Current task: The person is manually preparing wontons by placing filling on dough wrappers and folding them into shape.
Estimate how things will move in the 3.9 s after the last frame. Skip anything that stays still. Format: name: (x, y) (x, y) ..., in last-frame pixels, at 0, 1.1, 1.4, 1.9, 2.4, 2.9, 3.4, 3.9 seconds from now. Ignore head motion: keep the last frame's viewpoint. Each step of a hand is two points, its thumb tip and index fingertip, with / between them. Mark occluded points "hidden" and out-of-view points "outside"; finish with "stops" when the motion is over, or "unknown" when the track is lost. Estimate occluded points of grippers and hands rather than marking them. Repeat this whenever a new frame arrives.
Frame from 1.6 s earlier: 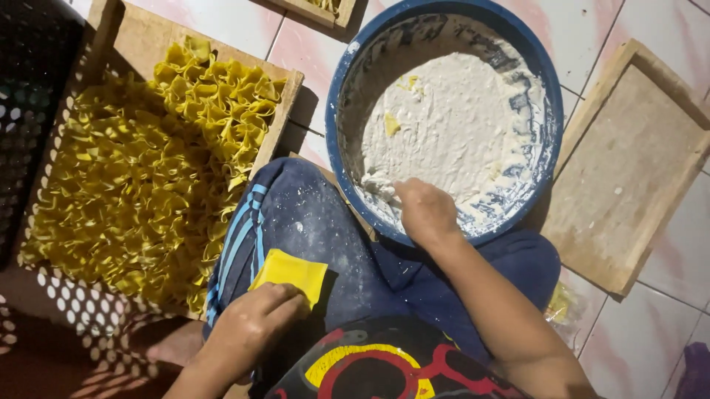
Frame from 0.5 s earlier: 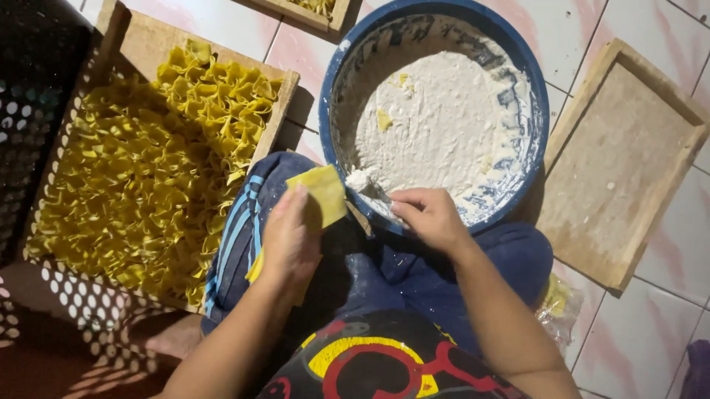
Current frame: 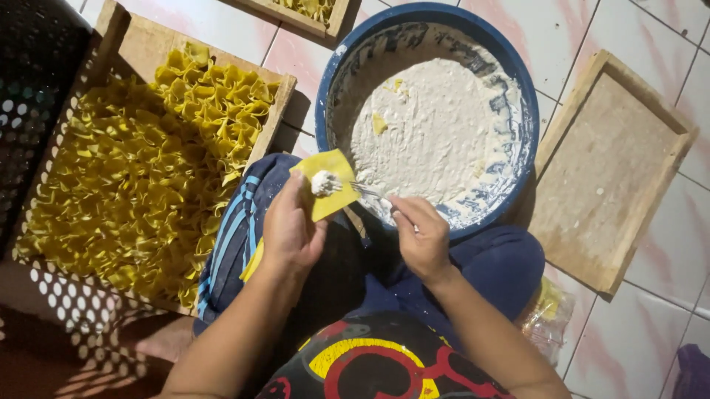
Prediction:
metal fork: (357, 188) (358, 219) (403, 185) (358, 217) (378, 175) (375, 196) stops
yellow wonton wrapper: (326, 184) (349, 208) (367, 212) (364, 214) (314, 185) hidden hidden hidden
left hand: (293, 175)/(307, 170) (356, 215)/(357, 197) (366, 215)/(362, 200) (362, 249)/(373, 233) (319, 194)/(312, 172) (141, 76)/(138, 81) (135, 73)/(135, 69) (246, 241)/(244, 236)
right hand: (394, 210)/(388, 196) (368, 211)/(353, 203) (378, 204)/(375, 199) (387, 208)/(363, 198) (388, 191)/(386, 178) (377, 196)/(378, 193) stops

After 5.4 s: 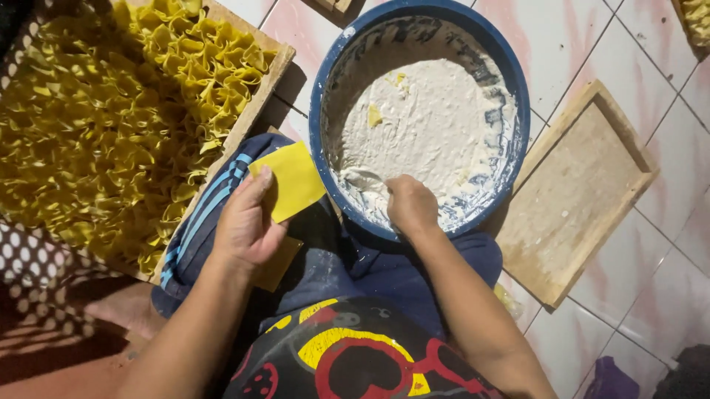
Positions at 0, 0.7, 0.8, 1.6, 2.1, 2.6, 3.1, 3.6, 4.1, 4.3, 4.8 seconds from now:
metal fork: (375, 182) (365, 179) (360, 182) (371, 202) (384, 230) (417, 189) (385, 210) (366, 195) (368, 205) stops
yellow wonton wrapper: (288, 181) (338, 180) (344, 180) (358, 212) (364, 207) (375, 214) (379, 217) (360, 205) (202, 14) outside (189, 3)
left hand: (265, 172)/(272, 161) (304, 164)/(321, 163) (309, 163)/(329, 159) (361, 180)/(376, 194) (370, 218)/(374, 200) (369, 214)/(373, 199) (375, 228)/(385, 212) (359, 216)/(357, 207) (206, 28)/(204, 14) outside (221, 24)/(216, 25)
right hand: (395, 191)/(387, 187) (378, 202)/(377, 187) (372, 205)/(373, 190) (368, 210)/(373, 188) (383, 218)/(379, 225) (405, 215)/(400, 204) (380, 221)/(383, 207) (372, 207)/(365, 198) stops

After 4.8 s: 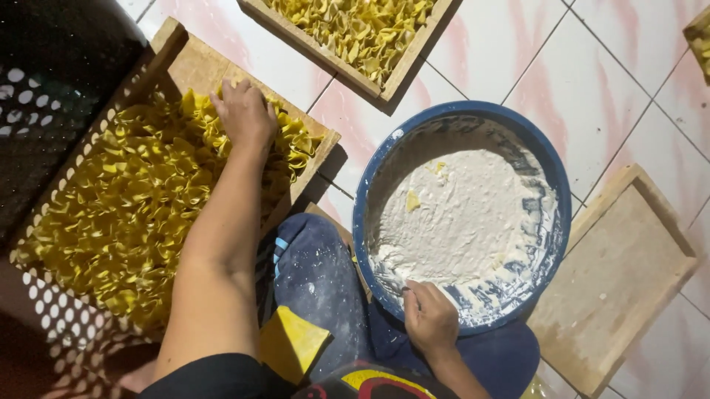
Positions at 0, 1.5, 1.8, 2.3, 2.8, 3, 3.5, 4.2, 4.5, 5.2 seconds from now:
metal fork: (404, 287) (406, 268) (415, 277) (426, 268) (407, 255) (405, 257) (397, 278) (422, 323) (433, 344) (427, 365)
yellow wonton wrapper: (293, 344) (272, 334) (311, 284) (328, 249) (334, 264) (336, 262) (353, 260) (392, 284) (405, 305) (402, 301)
left hand: (269, 109)/(265, 110) (260, 344)/(271, 357) (301, 293)/(310, 277) (303, 249)/(323, 241) (315, 261)/(333, 257) (316, 260)/(332, 257) (332, 256)/(347, 253) (378, 272)/(399, 272) (419, 293)/(430, 314) (421, 328)/(421, 303)
right hand: (411, 293)/(406, 283) (421, 282)/(412, 280) (432, 296)/(425, 286) (442, 285)/(437, 278) (417, 264)/(410, 260) (417, 263)/(412, 258) (425, 300)/(422, 288) (426, 322)/(431, 319) (425, 344)/(430, 321) (438, 340)/(428, 345)

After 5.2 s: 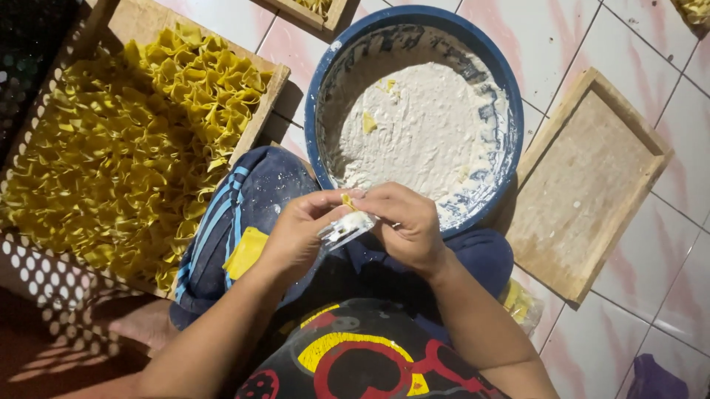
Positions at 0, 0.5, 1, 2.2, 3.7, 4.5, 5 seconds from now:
metal fork: (353, 227) (391, 185) (362, 195) (340, 203) (359, 158) (351, 170) (359, 178)
yellow wonton wrapper: (348, 203) (357, 206) (360, 208) (75, 24) hidden hidden hidden
yellow wonton wrapper: hidden hidden hidden (256, 270) (259, 250) (297, 170) (305, 164)
left hand: (355, 208)/(357, 191) (351, 202)/(353, 191) (354, 217)/(364, 204) (60, 16)/(74, 27) (256, 247)/(257, 256) (274, 151)/(277, 145) (271, 149)/(285, 145)
right hand: (363, 205)/(351, 207) (380, 198)/(374, 205) (366, 203)/(361, 197) (351, 207)/(345, 196) (381, 160)/(369, 157) (364, 187)/(363, 180) (381, 196)/(373, 184)

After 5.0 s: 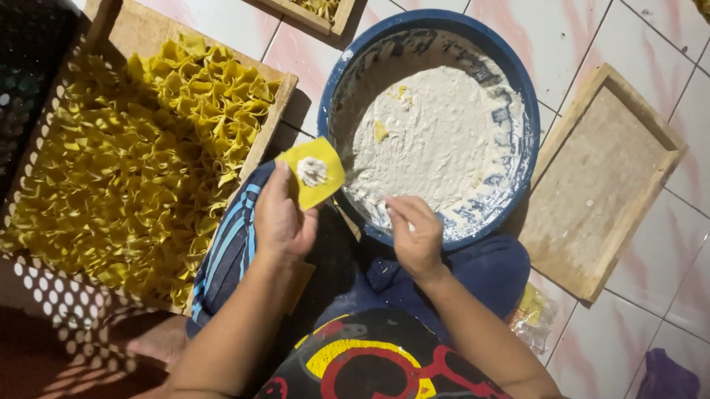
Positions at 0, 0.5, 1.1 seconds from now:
metal fork: (368, 191) (365, 194) (357, 233)
yellow wonton wrapper: (312, 173) (348, 210) (354, 208)
left hand: (278, 163)/(291, 157) (338, 176)/(356, 181) (363, 217)/(363, 199)
right hand: (390, 208)/(383, 197) (361, 196)/(362, 190) (375, 211)/(362, 215)

